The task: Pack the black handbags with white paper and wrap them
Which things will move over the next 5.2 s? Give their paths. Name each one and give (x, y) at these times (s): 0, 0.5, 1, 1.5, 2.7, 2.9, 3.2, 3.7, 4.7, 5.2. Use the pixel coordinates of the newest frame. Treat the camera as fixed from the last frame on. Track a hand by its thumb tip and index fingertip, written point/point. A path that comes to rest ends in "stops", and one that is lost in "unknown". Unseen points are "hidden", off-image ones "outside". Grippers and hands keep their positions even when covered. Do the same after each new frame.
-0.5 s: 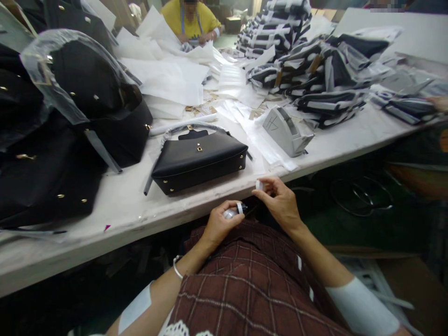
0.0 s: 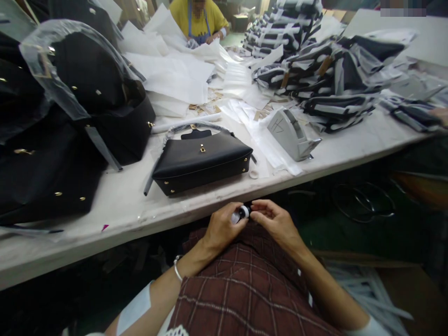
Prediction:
clear tape roll: (236, 217) (234, 221) (237, 230) (233, 226) (305, 217) (297, 215) (281, 211) (264, 221) (260, 232) (261, 233)
black tape dispenser spindle: (248, 212) (252, 227) (254, 238) (249, 232) (343, 225) (333, 231) (307, 216) (274, 218) (268, 227) (269, 229)
empty white tape core: (245, 212) (250, 222) (251, 233) (246, 226) (328, 226) hidden hidden hidden hidden hidden
left hand: (243, 219)/(244, 208) (251, 224)/(249, 220) (254, 241)/(247, 233) (246, 232)/(242, 229) (330, 228)/(314, 221) (307, 202)/(307, 214) (281, 208)/(286, 201) (262, 210)/(272, 209) (262, 223)/(261, 221) (265, 226)/(262, 222)
right hand: (252, 211)/(253, 204) (255, 223)/(251, 217) (258, 231)/(251, 228) (251, 232)/(249, 223) (340, 224)/(342, 223) (333, 230)/(334, 227) (310, 218)/(305, 210) (273, 223)/(271, 212) (267, 230)/(264, 219) (269, 234)/(265, 223)

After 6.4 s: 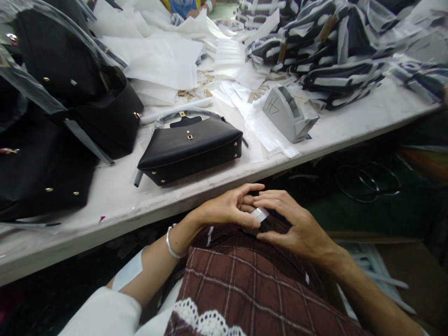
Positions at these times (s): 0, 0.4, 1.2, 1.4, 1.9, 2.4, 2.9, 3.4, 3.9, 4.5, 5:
clear tape roll: (260, 215) (259, 207) (257, 217) (256, 219) (256, 218) (253, 223) (251, 232) (251, 221) (242, 227) (240, 232) (237, 216)
black tape dispenser spindle: (265, 224) (263, 217) (255, 230) (254, 232) (257, 230) (255, 236) (258, 241) (252, 234) (240, 239) (236, 243) (235, 226)
left hand: (262, 228)/(268, 190) (262, 219)/(262, 202) (254, 226)/(259, 204) (254, 228)/(259, 207) (260, 247)/(255, 210) (258, 260)/(253, 212) (253, 265)/(262, 217) (250, 253)/(251, 211) (237, 231)/(243, 214) (234, 231)/(239, 215) (233, 217)/(233, 211)
right hand: (259, 231)/(253, 205) (256, 222)/(262, 200) (265, 231)/(264, 217) (264, 237)/(263, 215) (256, 239)/(261, 215) (257, 247)/(258, 214) (263, 248)/(252, 214) (255, 241)/(254, 214) (246, 240)/(244, 222) (247, 236)/(244, 230) (240, 230)/(238, 214)

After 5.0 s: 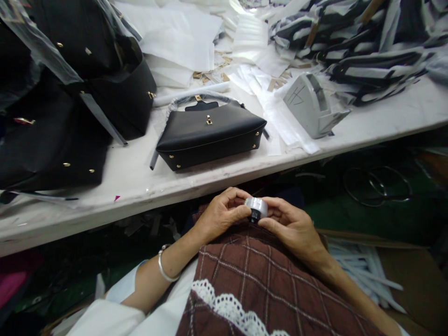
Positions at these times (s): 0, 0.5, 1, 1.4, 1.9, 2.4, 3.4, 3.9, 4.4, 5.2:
clear tape roll: (256, 206) (252, 216) (252, 221) (254, 218) (251, 202) (257, 217) (250, 215) (255, 210) (252, 213) (252, 223)
black tape dispenser spindle: (254, 217) (252, 224) (251, 229) (254, 226) (256, 211) (252, 215) (256, 224) (255, 219) (253, 224) (250, 231)
left hand: (255, 208)/(252, 202) (255, 232)/(252, 208) (256, 235)/(252, 214) (258, 232)/(253, 212) (248, 213)/(251, 196) (261, 234)/(263, 202) (247, 229)/(250, 202) (249, 218)/(253, 201) (255, 223)/(253, 197) (249, 223)/(246, 217)
right hand: (258, 221)/(257, 205) (256, 230)/(254, 214) (256, 232)/(254, 217) (257, 229)/(254, 213) (262, 217)/(266, 204) (264, 220)/(263, 211) (256, 227)/(262, 204) (252, 225)/(259, 209) (252, 224)/(254, 209) (255, 230)/(249, 213)

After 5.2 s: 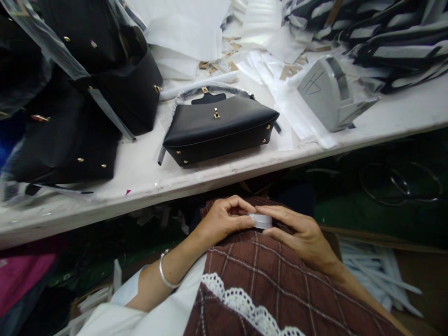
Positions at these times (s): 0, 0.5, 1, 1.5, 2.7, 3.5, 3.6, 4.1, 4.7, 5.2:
clear tape roll: (260, 221) (258, 215) (258, 213) (256, 219) (256, 204) (255, 211) (256, 211) (256, 214) (252, 197) (254, 203)
black tape dispenser spindle: (259, 230) (258, 223) (259, 221) (257, 225) (256, 210) (255, 220) (256, 221) (256, 222) (252, 203) (254, 209)
left hand: (258, 222)/(254, 214) (258, 215)/(250, 212) (259, 220)/(255, 211) (260, 230)/(258, 213) (259, 215)/(253, 198) (257, 226)/(254, 204) (257, 227)/(255, 205) (259, 224)/(254, 213) (250, 198)/(246, 187) (255, 206)/(251, 197)
right hand: (263, 228)/(257, 211) (260, 227)/(255, 206) (259, 228)/(256, 206) (260, 229)/(255, 213) (260, 214)/(257, 198) (258, 225)/(256, 208) (258, 225)/(257, 210) (259, 225)/(255, 212) (255, 206)/(255, 191) (257, 212)/(256, 197)

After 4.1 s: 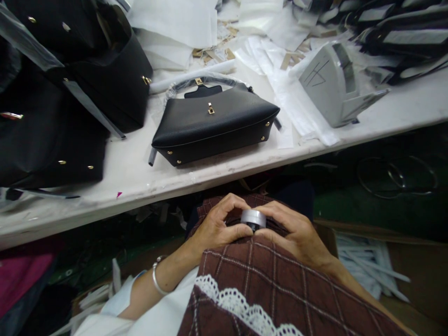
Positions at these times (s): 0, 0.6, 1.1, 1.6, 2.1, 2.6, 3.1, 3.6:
clear tape roll: (253, 218) (249, 199) (252, 206) (252, 210) (252, 193) (252, 205) (254, 201) (252, 197)
black tape dispenser spindle: (253, 227) (249, 206) (252, 213) (250, 206) (249, 199) (253, 212) hidden hidden
left hand: (256, 230)/(252, 217) (248, 202)/(243, 189) (253, 210)/(249, 199) (252, 213)/(251, 208) (246, 193)/(246, 180) (251, 210)/(251, 201) (253, 207)/(253, 192) (254, 209)/(253, 186)
right hand: (257, 230)/(252, 216) (253, 210)/(253, 193) (255, 216)/(253, 200) (260, 217)/(251, 201) (258, 204)/(256, 190) (262, 213)/(256, 200) (262, 209)/(260, 199) (259, 211)/(259, 202)

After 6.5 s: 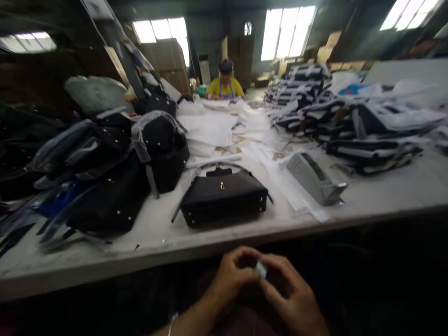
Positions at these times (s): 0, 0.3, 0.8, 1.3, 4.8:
clear tape roll: (260, 269) (262, 272) (264, 268) (262, 279) (250, 270)
left hand: (263, 279)/(261, 261) (263, 276)/(263, 260) (265, 278)/(266, 257) (264, 276)/(268, 273) (250, 267)/(255, 255)

